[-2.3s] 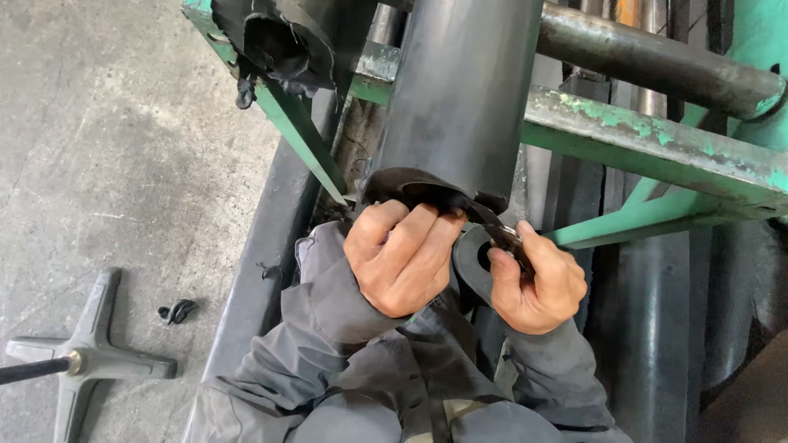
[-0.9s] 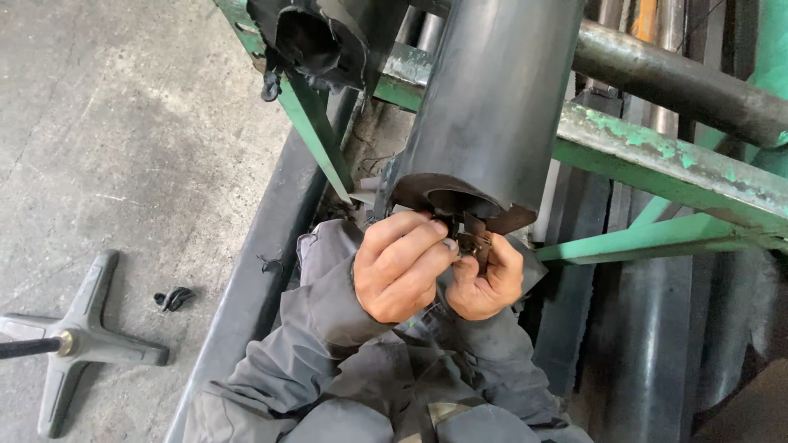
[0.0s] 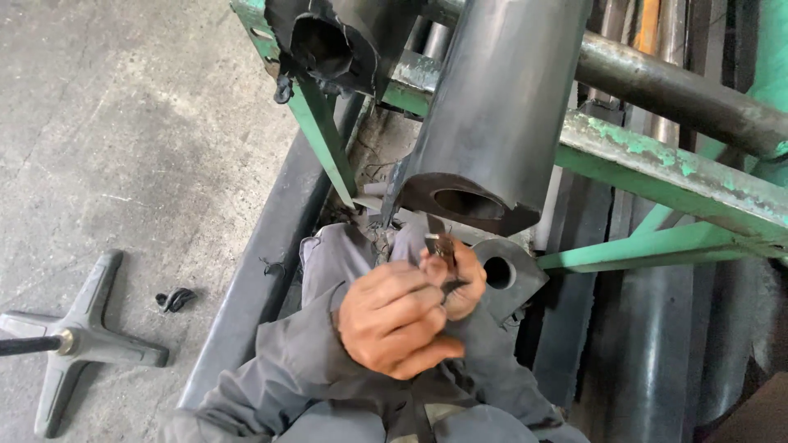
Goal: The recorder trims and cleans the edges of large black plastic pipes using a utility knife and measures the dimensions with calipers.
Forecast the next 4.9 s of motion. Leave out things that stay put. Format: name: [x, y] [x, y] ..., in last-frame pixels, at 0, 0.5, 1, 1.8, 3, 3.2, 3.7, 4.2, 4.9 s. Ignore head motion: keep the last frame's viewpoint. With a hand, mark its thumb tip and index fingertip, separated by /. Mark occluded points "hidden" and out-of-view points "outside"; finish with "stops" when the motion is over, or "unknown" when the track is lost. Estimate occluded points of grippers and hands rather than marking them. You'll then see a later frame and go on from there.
metal utility knife: [441, 247] [510, 277] [549, 261] [519, 275] [483, 204] [484, 205] [474, 205] [455, 206] [448, 199]
left hand: [460, 340]/[441, 307] [468, 187]/[437, 137] [454, 171]/[455, 137] [425, 182]/[415, 160] [420, 156]/[419, 151] [421, 157]/[414, 157] [406, 162]/[403, 160] [393, 175]/[400, 164] [386, 167]/[387, 161]
right hand: [442, 259]/[450, 240] [494, 298]/[542, 269] [528, 286]/[589, 254] [499, 299]/[553, 270] [483, 221]/[499, 200] [484, 221]/[500, 200] [477, 229]/[489, 202] [471, 233]/[469, 201] [466, 234]/[452, 192]

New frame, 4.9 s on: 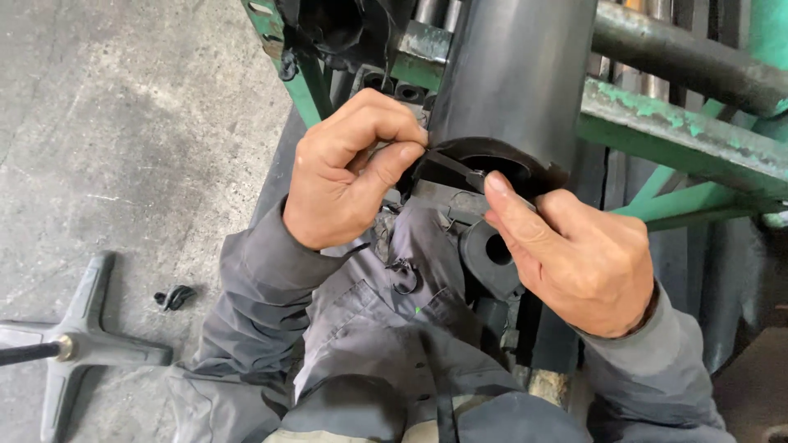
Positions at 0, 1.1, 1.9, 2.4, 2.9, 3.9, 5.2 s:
metal utility knife: [478, 181] [481, 194] [472, 192] [467, 195] [470, 220] [477, 260] [613, 266]
left hand: [414, 151]/[415, 146] [414, 166]/[416, 158] [434, 180]/[414, 159] [412, 201]/[404, 192] [415, 210]/[402, 198] [339, 182]/[317, 155] [442, 186]/[427, 153]
right hand: [494, 216]/[487, 173] [505, 219]/[475, 186] [492, 224]/[475, 190] [487, 228]/[470, 195] [468, 233]/[494, 209] [472, 268]/[490, 250] [609, 285]/[638, 242]

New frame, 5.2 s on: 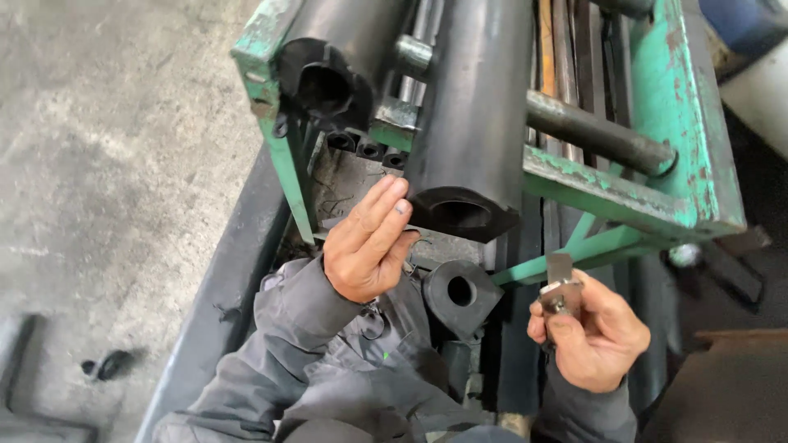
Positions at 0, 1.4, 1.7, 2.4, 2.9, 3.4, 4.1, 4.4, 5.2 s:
metal utility knife: [560, 293] [588, 279] [588, 254] outside outside [290, 124] [303, 150] stops
left hand: [417, 228]/[407, 199] [433, 193]/[467, 145] [402, 199]/[412, 174] [203, 145]/[202, 129] [183, 267]/[186, 247] [321, 196]/[275, 200] [379, 180]/[319, 186] [372, 162]/[312, 188] [377, 164]/[309, 186]
right hand: [559, 310]/[577, 271] [590, 298]/[594, 280] [592, 267]/[601, 230] outside outside [268, 98]/[285, 128] [290, 131]/[303, 150] [295, 130]/[302, 153] [289, 123]/[299, 150]

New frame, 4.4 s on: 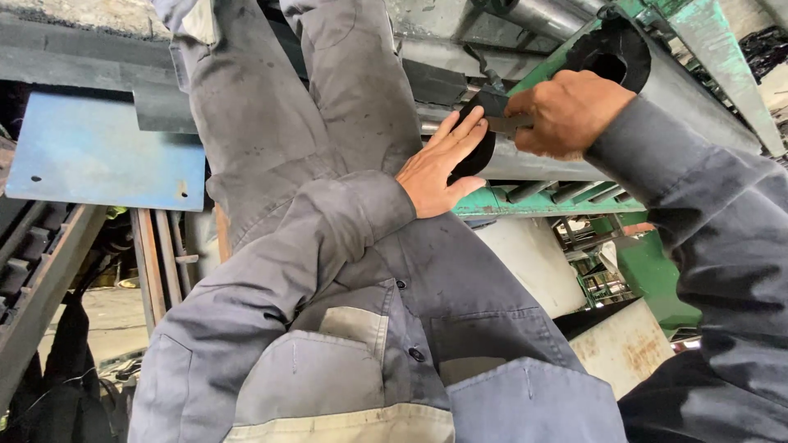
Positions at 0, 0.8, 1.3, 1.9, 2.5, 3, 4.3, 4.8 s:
metal utility knife: [510, 123] [511, 136] [509, 152] [495, 172] [487, 181] [494, 183] [485, 186] [479, 187]
left hand: [479, 185]/[485, 124] [477, 182]/[487, 132] [476, 182]/[484, 143] [469, 193]/[477, 158] [457, 196]/[474, 162] [450, 197]/[475, 161] [476, 175]/[473, 163] [477, 166]/[470, 168]
right hand: [522, 140]/[513, 110] [525, 148]/[513, 121] [517, 165]/[508, 141] [500, 185]/[502, 175] [488, 187]/[495, 182] [491, 193]/[501, 198] [484, 197]/[497, 194] [476, 197]/[491, 195]

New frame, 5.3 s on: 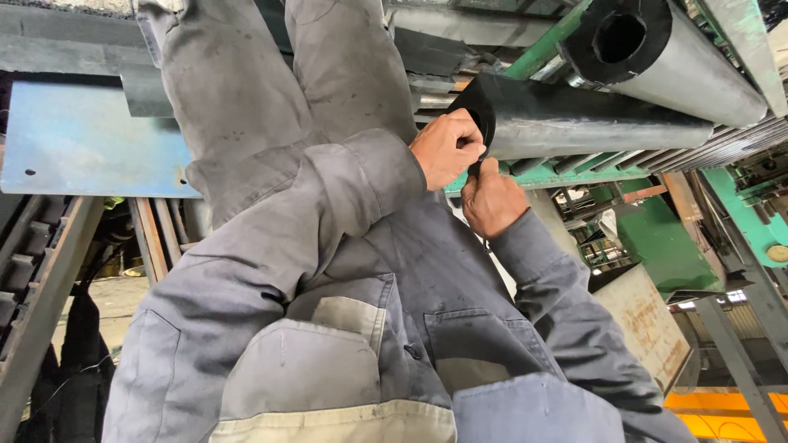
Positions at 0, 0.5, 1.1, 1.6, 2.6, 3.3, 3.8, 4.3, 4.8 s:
metal utility knife: [475, 170] [464, 171] [459, 155] [430, 167] hidden [459, 207] [486, 171] [459, 159] [466, 164]
left hand: [482, 147]/[475, 150] [477, 151]/[471, 152] [397, 96]/[391, 82] [415, 134]/[411, 121] [473, 196]/[448, 143] [444, 174]/[441, 148] [393, 86]/[389, 68] [305, 31]/[305, 17] [280, 13]/outside
right hand: [470, 179]/[485, 174] [457, 179]/[472, 177] [448, 175]/[462, 178] [429, 184]/[437, 176] [418, 192]/[425, 187] [451, 204]/[459, 198] [476, 185]/[483, 170] [450, 170]/[456, 160] [458, 172]/[464, 163]

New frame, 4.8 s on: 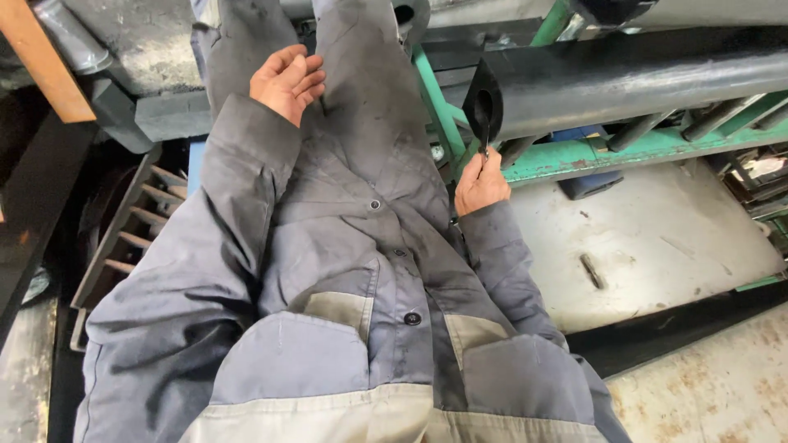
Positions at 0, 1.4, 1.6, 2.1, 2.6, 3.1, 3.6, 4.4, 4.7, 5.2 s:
metal utility knife: [484, 145] [453, 193] [457, 188] [466, 176] [469, 193] [580, 158] [600, 149] [514, 166] [496, 170] [520, 166]
large black pipe: [628, 79] [628, 79] [628, 79] [628, 79] [628, 79] [705, 76] [734, 83] [627, 116] [613, 131] [617, 133]
left hand: [297, 58]/[301, 47] [485, 147]/[477, 120] [504, 157]/[484, 125] [511, 162]/[501, 136] [474, 39]/[460, 36] [512, 5]/[479, 49] [557, 14]/[517, 51] [497, 107]/[472, 78] [519, 129]/[513, 92] [527, 151]/[528, 103]
right hand: [476, 155]/[483, 145] [448, 192]/[451, 183] [449, 189]/[452, 184] [457, 181]/[454, 185] [461, 196]/[457, 192] [576, 153]/[562, 151] [596, 137]/[603, 143] [514, 156]/[515, 146] [499, 163]/[495, 155] [524, 156]/[522, 150]

